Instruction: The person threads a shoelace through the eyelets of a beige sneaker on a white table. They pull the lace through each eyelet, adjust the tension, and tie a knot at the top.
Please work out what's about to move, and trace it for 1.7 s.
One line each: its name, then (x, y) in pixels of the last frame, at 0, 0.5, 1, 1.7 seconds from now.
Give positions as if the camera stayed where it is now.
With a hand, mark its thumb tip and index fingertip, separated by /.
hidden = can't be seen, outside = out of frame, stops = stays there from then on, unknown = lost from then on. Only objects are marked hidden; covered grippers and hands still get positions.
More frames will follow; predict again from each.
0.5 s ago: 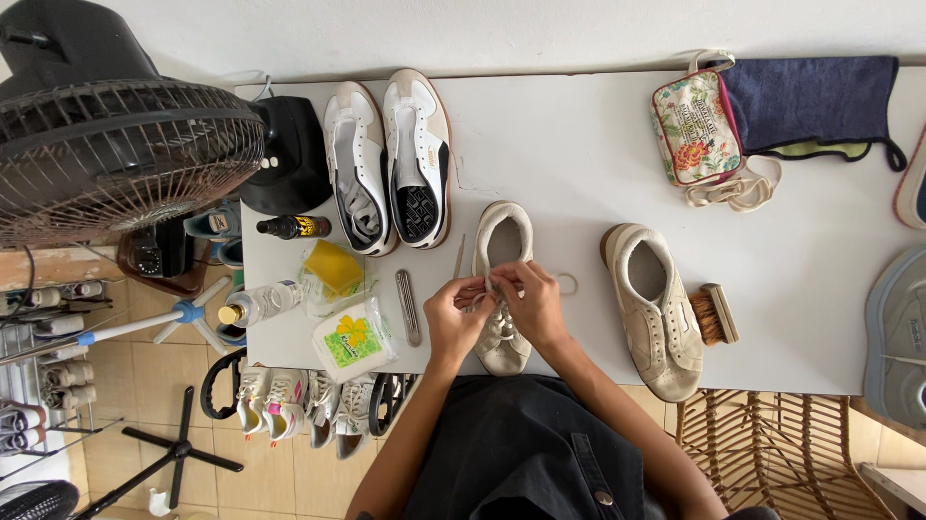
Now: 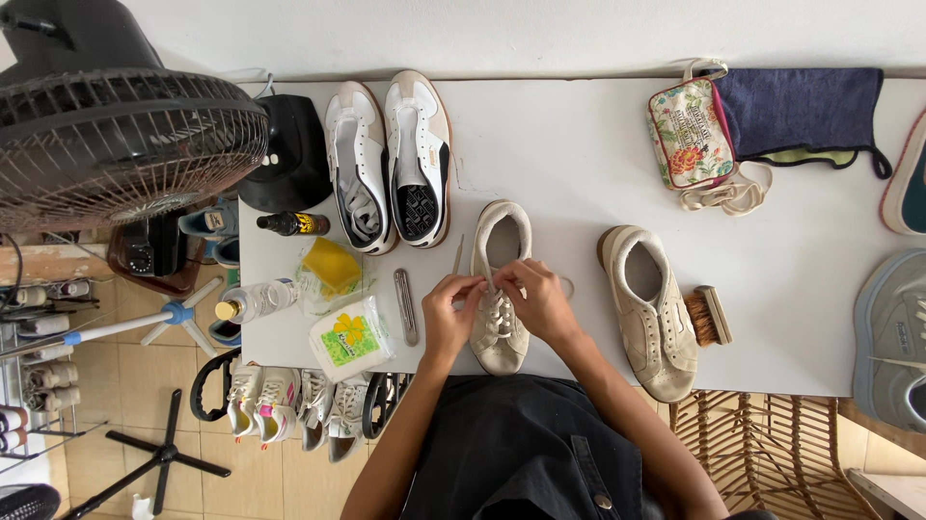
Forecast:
beige shoelace: (493, 296) (417, 311) (501, 286) (477, 295)
left hand: (483, 284)/(482, 278) (312, 329)/(316, 326) (490, 284)/(482, 281) (450, 285)/(449, 289)
right hand: (500, 286)/(497, 282) (508, 307)/(500, 276) (522, 286)/(525, 278) (497, 292)/(515, 298)

